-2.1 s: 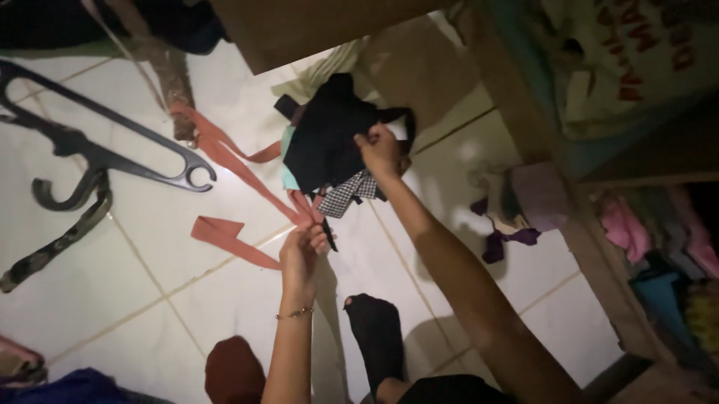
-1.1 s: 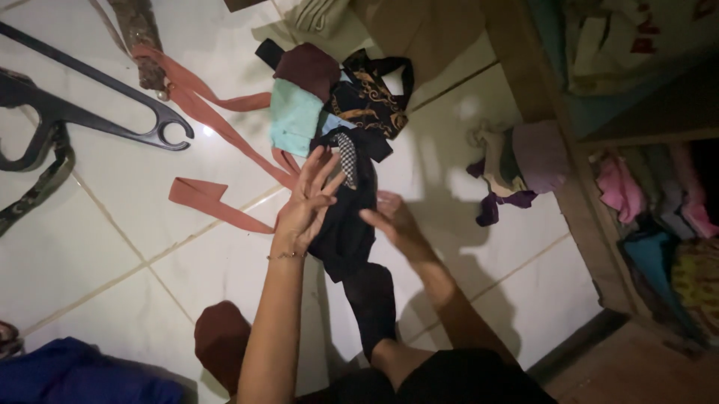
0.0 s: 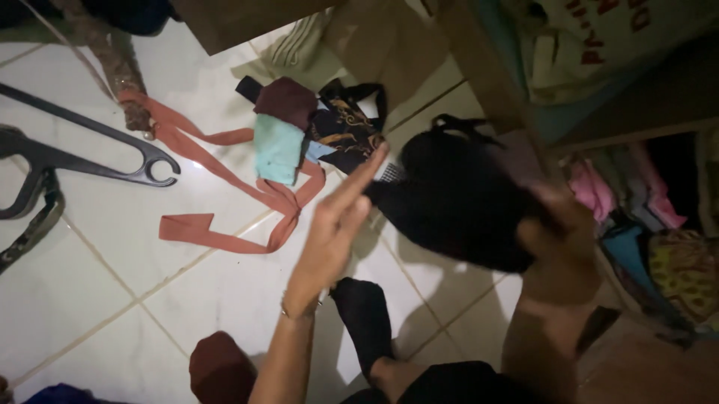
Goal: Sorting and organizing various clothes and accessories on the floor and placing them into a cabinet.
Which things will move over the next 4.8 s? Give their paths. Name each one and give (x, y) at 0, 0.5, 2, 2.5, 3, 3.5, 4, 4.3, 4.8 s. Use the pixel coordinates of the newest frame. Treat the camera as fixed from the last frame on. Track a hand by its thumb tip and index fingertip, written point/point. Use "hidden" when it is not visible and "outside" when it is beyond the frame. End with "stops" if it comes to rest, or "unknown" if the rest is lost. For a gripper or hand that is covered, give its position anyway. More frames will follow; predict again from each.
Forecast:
black cloth cap with ties: (461, 202) (490, 244) (400, 237) (461, 171) (396, 241) (390, 220) (441, 211) (417, 219) (440, 255)
left hand: (369, 198)/(379, 156) (400, 258)/(427, 208) (377, 203)/(398, 212) (396, 217)/(382, 225) (361, 258)/(347, 258) (362, 211)/(355, 195) (385, 220)/(373, 205) (420, 233)/(395, 197) (430, 262)/(419, 265)
right hand: (524, 234)/(527, 209) (574, 262)/(555, 214) (432, 233)/(441, 194) (496, 229)/(520, 197) (424, 290)/(426, 279) (398, 227)/(419, 199) (442, 222)/(446, 218) (408, 243)/(406, 239) (466, 233)/(473, 200)

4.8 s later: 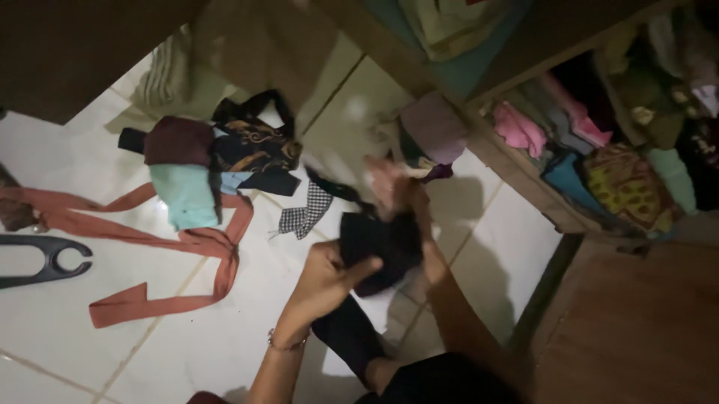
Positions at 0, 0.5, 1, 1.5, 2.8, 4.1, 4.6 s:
black cloth cap with ties: (380, 249) (301, 212) (431, 230) (666, 201) (680, 201) (686, 178) (663, 179)
left hand: (374, 259)/(365, 266) (269, 210)/(273, 190) (404, 234)/(390, 200) (381, 216)/(383, 189) (386, 218)/(381, 191) (360, 217)/(360, 194) (362, 216)/(360, 196)
right hand: (396, 219)/(393, 178) (368, 254)/(364, 264) (410, 250)/(402, 229) (692, 220)/(701, 200) (663, 201)/(691, 201) (627, 172)/(668, 169) (630, 185)/(690, 184)

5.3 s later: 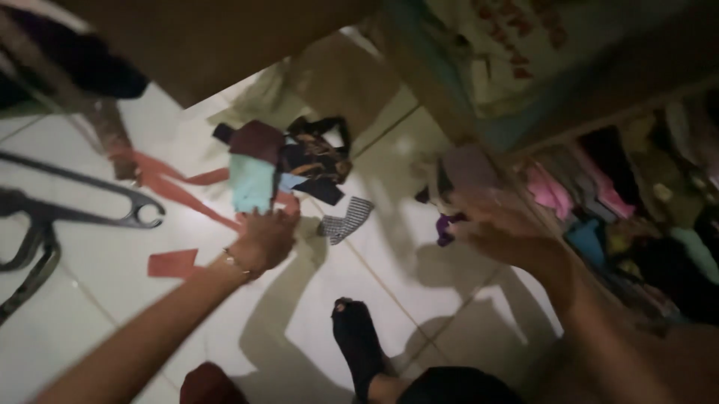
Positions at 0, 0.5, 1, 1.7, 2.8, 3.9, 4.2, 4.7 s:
white towel with stripes: (264, 92) (264, 92) (283, 60) (215, 220) (223, 221) (191, 240) (205, 240) (205, 221)
mint green cloth: (252, 183) (252, 183) (252, 183) (252, 183) (252, 183) (258, 148) (259, 127) (239, 249)
left hand: (293, 240)/(292, 222) (181, 288)/(174, 250) (191, 288)/(173, 262) (168, 215)/(202, 203) (68, 256)/(154, 223) (154, 246)/(161, 234) (158, 246)/(178, 235) (163, 239)/(197, 227)
right hand: (467, 231)/(464, 196) (312, 144)/(296, 127) (271, 80)/(256, 67) (218, 259)/(186, 240) (225, 194)/(219, 189) (267, 177)/(226, 154) (255, 138)/(242, 132) (233, 248)/(189, 273)

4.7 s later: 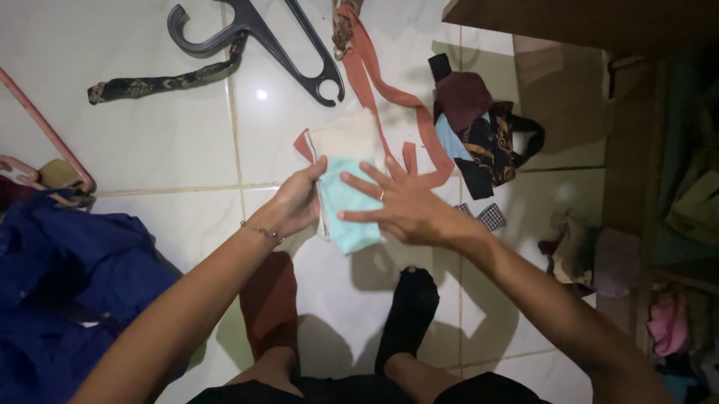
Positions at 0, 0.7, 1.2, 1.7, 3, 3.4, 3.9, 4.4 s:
white towel with stripes: (343, 157) (346, 169) (329, 167) (341, 167) (449, 225) (420, 207) (378, 192) (563, 201)
mint green cloth: (352, 202) (354, 204) (343, 195) (354, 199) (439, 258) (417, 241) (382, 224) (540, 221)
maroon folded cloth: (463, 98) (463, 98) (456, 100) (504, 120) (629, 312) (642, 296) (626, 275) (626, 275)
left hand: (322, 159)/(349, 167) (338, 183)/(352, 178) (336, 190)/(339, 174) (343, 193)/(345, 179) (404, 236)/(399, 234) (386, 224)/(385, 219) (355, 216)/(358, 205) (332, 203)/(337, 195)
right hand: (379, 219)/(337, 215) (380, 240)/(345, 219) (456, 122)/(482, 85) (511, 135)/(516, 113) (599, 315)/(626, 328) (587, 279)/(625, 271) (443, 233)/(456, 201) (533, 231)/(538, 222)

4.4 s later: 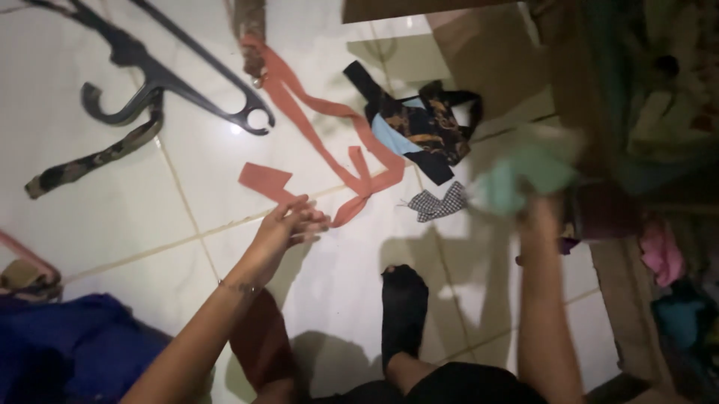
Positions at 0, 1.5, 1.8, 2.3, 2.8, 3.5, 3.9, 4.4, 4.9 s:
white towel with stripes: (539, 151) (523, 159) stops
mint green cloth: (521, 177) (497, 183) stops
salmon orange fabric sash: (348, 180) (338, 207) (336, 213) (254, 195) (309, 189) (262, 201) (266, 201) (270, 205) (280, 206)
light blue cloth: (390, 136) (390, 136) (390, 136) (390, 136) (390, 136) (396, 148) (431, 127) (405, 196) (427, 183)
left hand: (305, 209)/(311, 200) (329, 252)/(336, 202) (331, 215)/(348, 216) (17, 183)/(13, 175) (350, 242)/(350, 184) (218, 181)/(225, 181) (233, 186)/(231, 181) (251, 186)/(256, 202) (261, 197)/(264, 210)
right hand: (516, 188)/(520, 178) (377, 226)/(373, 231) (357, 244)/(354, 230) (443, 213)/(440, 206) (345, 215)/(335, 202) (414, 162)/(411, 156) (469, 138)/(459, 131) (447, 172)/(442, 164) (448, 193)/(451, 189)

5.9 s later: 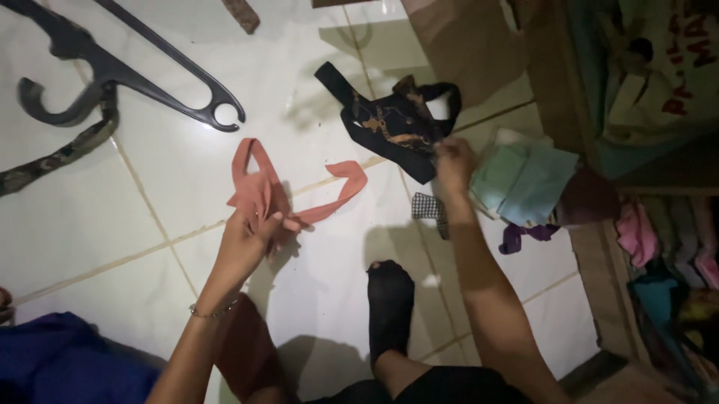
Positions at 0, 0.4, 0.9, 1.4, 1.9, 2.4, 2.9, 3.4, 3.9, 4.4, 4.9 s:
salmon orange fabric sash: (267, 202) (262, 205) (256, 207) (260, 211) (267, 217) (181, 224) (119, 232) (113, 268) (91, 247) (140, 245) (122, 244)
black and gold patterned sash: (402, 118) (368, 215) (454, 180) stops
black fabric sash: (393, 149) (393, 149) (389, 125) (379, 131) (333, 190) (255, 190) (247, 144) (308, 163) (313, 146) (269, 172) (274, 164)
left hand: (278, 212)/(282, 196) (297, 214)/(307, 216) (275, 208)/(295, 218) (277, 209)/(295, 215) (296, 242)/(294, 219) (143, 197)/(143, 188) (21, 222)/(33, 226) (25, 251)/(22, 256) (100, 255)/(97, 254) (200, 250)/(174, 263) (164, 244)/(148, 242)
right hand: (438, 144)/(445, 143) (383, 197)/(381, 188) (405, 152)/(422, 136) (388, 174)/(384, 161) (306, 235)/(305, 223) (383, 165)/(375, 152) (446, 108)/(442, 101) (525, 82)/(528, 71) (438, 94)/(442, 65) (393, 113)/(365, 73) (323, 181)/(328, 174)

